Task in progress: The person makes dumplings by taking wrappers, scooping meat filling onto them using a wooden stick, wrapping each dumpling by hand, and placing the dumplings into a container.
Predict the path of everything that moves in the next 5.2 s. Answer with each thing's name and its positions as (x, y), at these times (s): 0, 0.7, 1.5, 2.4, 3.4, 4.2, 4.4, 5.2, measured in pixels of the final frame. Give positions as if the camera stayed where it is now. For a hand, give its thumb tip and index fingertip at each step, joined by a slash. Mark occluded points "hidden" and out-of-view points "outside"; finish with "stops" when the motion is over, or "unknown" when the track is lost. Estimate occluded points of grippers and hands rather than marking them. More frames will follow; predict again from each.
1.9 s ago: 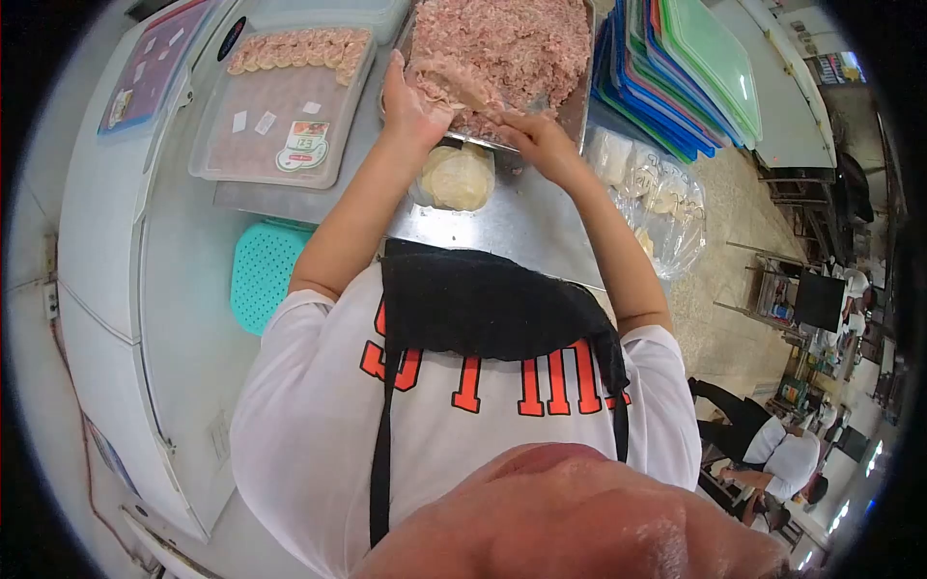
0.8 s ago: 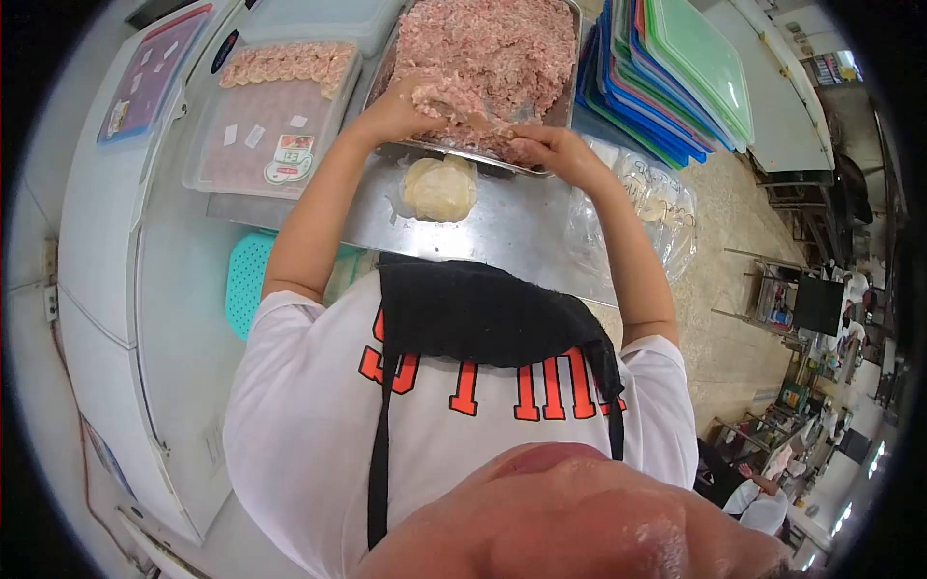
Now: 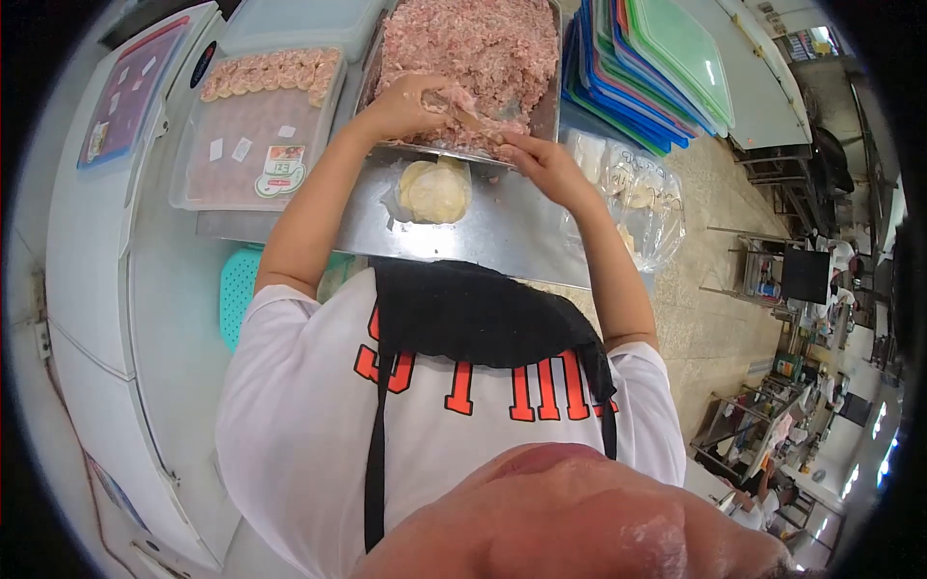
wooden stick: (478, 124) (502, 124) (452, 121) (451, 124) (490, 148) (490, 142) (492, 145) (445, 117)
dumpling with round wrapper: (436, 100) (455, 106) (396, 100) (302, 89) (299, 99) stops
dumpling with round wrapper: hidden hidden hidden hidden (449, 190) (368, 143) (348, 149) (376, 113)
left hand: (451, 120)/(456, 85) (480, 122)/(476, 78) (419, 116)/(409, 83) (307, 92)/(292, 58) (443, 200)/(441, 189) (348, 131)/(347, 119) (325, 135)/(327, 124) (346, 91)/(368, 82)
right hand: (509, 148)/(504, 135) (539, 151)/(530, 136) (506, 152)/(500, 132) (479, 161)/(475, 167) (515, 160)/(521, 158) (528, 141)/(533, 144) (515, 150)/(521, 153) (455, 124)/(455, 137)

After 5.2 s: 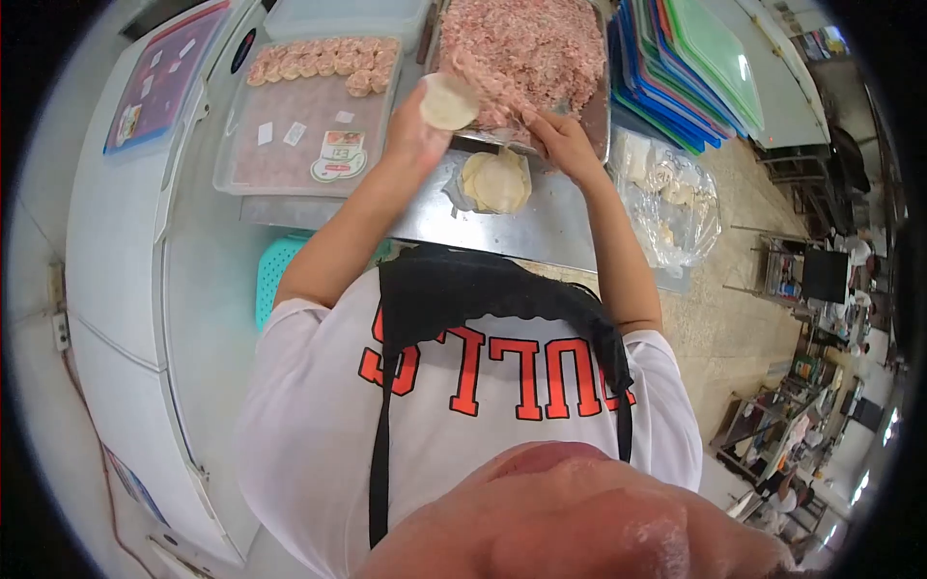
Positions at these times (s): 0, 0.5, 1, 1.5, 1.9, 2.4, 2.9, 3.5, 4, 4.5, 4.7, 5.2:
wooden stick: (514, 110) (531, 110) (576, 116) (560, 137) (534, 100) (537, 112) (556, 127) (573, 111) (578, 123) (536, 95) (561, 89) (534, 93)
dumpling with round wrapper: (448, 101) (484, 86) (500, 89) (511, 113) (476, 96) (499, 90) (483, 92) (512, 92) (511, 86) (499, 80) (494, 81) (490, 79)
left hand: (419, 78)/(439, 71) (446, 44)/(491, 47) (471, 50)/(491, 53) (537, 130)/(524, 95) (494, 111)/(479, 89) (521, 116)/(528, 89) (502, 105)/(484, 76) (539, 109)/(518, 84) (538, 105)/(531, 59) (534, 106)/(529, 83) (517, 98)/(508, 74) (521, 101)/(512, 63)
right hand: (526, 117)/(523, 130) (562, 142)/(559, 122) (599, 128)/(589, 117) (589, 150)/(572, 150) (574, 129)/(570, 110) (579, 137)/(567, 124) (578, 141)/(576, 135) (615, 135)/(608, 120) (610, 131)/(597, 125) (588, 123)/(583, 105) (612, 114)/(607, 96) (582, 126)/(578, 110)

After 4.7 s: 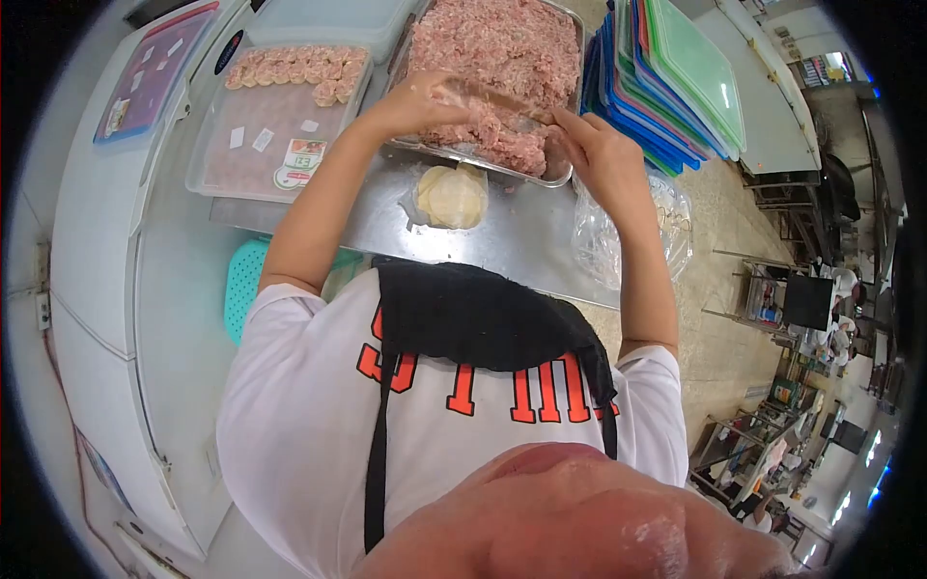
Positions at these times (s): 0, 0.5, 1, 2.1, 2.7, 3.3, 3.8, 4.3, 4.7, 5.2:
wooden stick: (507, 103) (484, 107) (511, 99) (522, 108) (515, 143) (525, 142) (498, 156) (486, 113) (479, 124) (526, 114)
dumpling with round wrapper: (448, 94) (439, 92) (289, 103) (308, 91) stops
dumpling with round wrapper: hidden hidden hidden hidden (477, 197) (443, 166) (370, 129) (442, 97) (442, 105) (486, 109)
left hand: (467, 112)/(463, 87) (466, 115)/(463, 76) (302, 108)/(284, 85) (313, 94)/(309, 69) (467, 206)/(468, 187) (426, 153)/(428, 143) (362, 108)/(375, 99) (417, 70)/(445, 69) (397, 63)/(449, 68) (475, 91)/(475, 68)
right hand: (560, 128)/(558, 109) (532, 142)/(531, 124) (522, 128)/(513, 127) (524, 132)/(516, 130) (535, 156)/(544, 157) (553, 148)/(560, 153) (521, 161)/(533, 162) (503, 130)/(498, 139) (513, 153)/(511, 138) (561, 139)/(554, 150)

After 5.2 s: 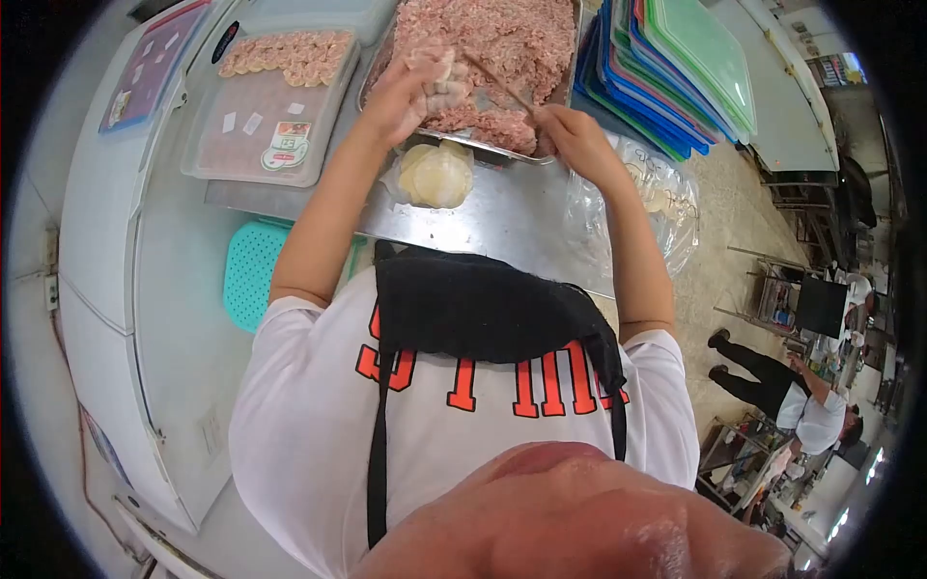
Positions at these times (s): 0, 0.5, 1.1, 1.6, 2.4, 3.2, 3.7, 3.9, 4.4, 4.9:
wooden stick: (500, 84) (497, 118) (457, 104) (409, 104) (376, 93) (476, 120) (508, 134) (485, 126) (486, 121) (497, 126)
dumpling with round wrapper: (435, 75) (458, 109) (428, 99) (373, 96) (260, 84) (271, 74) (279, 76) stops
dumpling with round wrapper: hidden hidden hidden hidden hidden hidden hidden hidden (454, 173) (385, 137)
left hand: (438, 62)/(445, 40) (478, 125)/(479, 96) (455, 110)/(448, 83) (392, 121)/(406, 81) (276, 95)/(275, 61) (286, 74)/(277, 45) (299, 76)/(285, 55) (410, 139)/(411, 116) (446, 180)/(447, 166) (366, 124)/(378, 116)
right hand: (537, 108)/(533, 122) (535, 129)/(523, 113) (520, 128)/(517, 107) (468, 118)/(467, 102) (409, 121)/(420, 103) (512, 142)/(524, 152) (530, 130)/(539, 135) (506, 127)/(516, 129) (502, 126)/(510, 124) (528, 129)/(537, 132)

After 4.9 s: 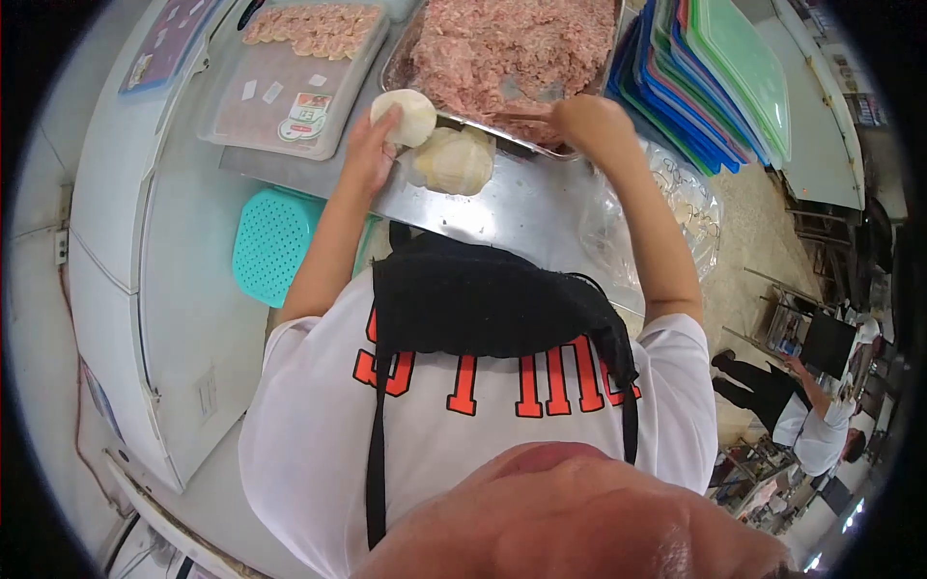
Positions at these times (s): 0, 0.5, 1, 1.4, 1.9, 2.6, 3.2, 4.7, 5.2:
wooden stick: (523, 117) (473, 107) (468, 73) (480, 81) (510, 113) (532, 69) (523, 90) (523, 95) (527, 107)
dumpling with round wrapper: (404, 117) (346, 79) (435, 49) (421, 62) (379, 44) (448, 64) (422, 68) (490, 80) (486, 98)
left hand: (385, 103)/(399, 95) (328, 69)/(339, 61) (388, 20)/(445, 22) (373, 19)/(438, 24) (371, 42)/(374, 18) (473, 88)/(469, 55) (442, 85)/(445, 28) (513, 96)/(510, 66) (510, 120)/(516, 84)
right hand: (554, 124)/(564, 127) (485, 109)/(497, 119) (496, 100)/(503, 85) (529, 115)/(527, 94) (514, 112)/(537, 118) (578, 92)/(572, 75) (561, 107)/(555, 123) (581, 131)/(578, 110) (585, 139)/(576, 122)

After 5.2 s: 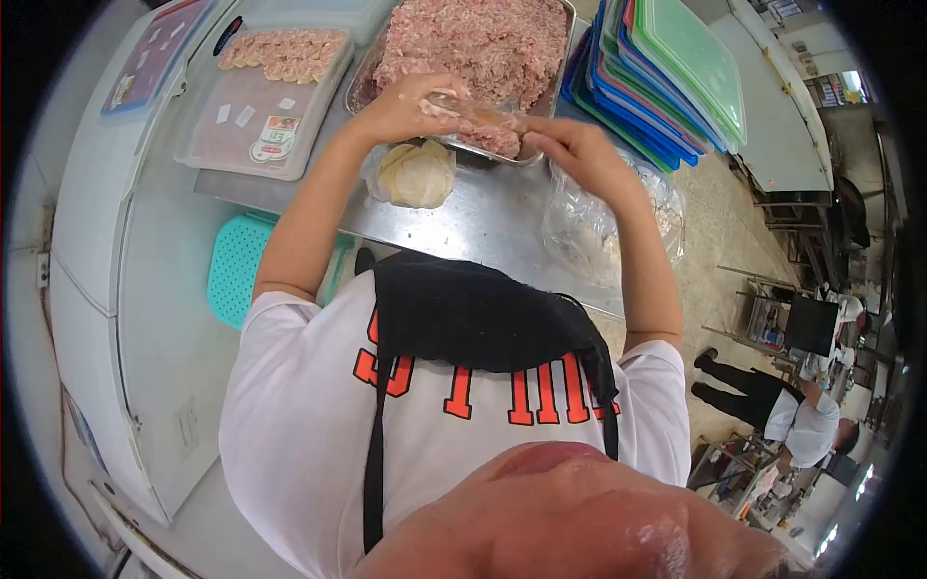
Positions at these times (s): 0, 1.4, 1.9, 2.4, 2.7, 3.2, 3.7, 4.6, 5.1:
wooden stick: (478, 111) (303, 122) (429, 156) (470, 145) (501, 120) (510, 144) (479, 132) (456, 129) (467, 135)
dumpling with round wrapper: (440, 106) (240, 104) (241, 78) (259, 69) (260, 70) (260, 70) hidden hidden hidden
round dumpling wrapper: hidden hidden hidden hidden hidden (412, 162) (420, 167) (355, 119) (349, 66)
left hand: (464, 125)/(469, 93) (256, 122)/(264, 90) (249, 79)/(242, 54) (271, 74)/(264, 43) (358, 124)/(367, 97) (401, 161)/(401, 149) (413, 174)/(409, 161) (347, 111)/(352, 105) (319, 53)/(341, 46)
right hand: (534, 136)/(526, 122) (324, 146)/(337, 125) (432, 192)/(441, 182) (481, 176)/(488, 162) (537, 131)/(547, 142) (521, 142)/(525, 146) (502, 138)/(506, 139) (474, 127)/(483, 136) (487, 131)/(497, 146)

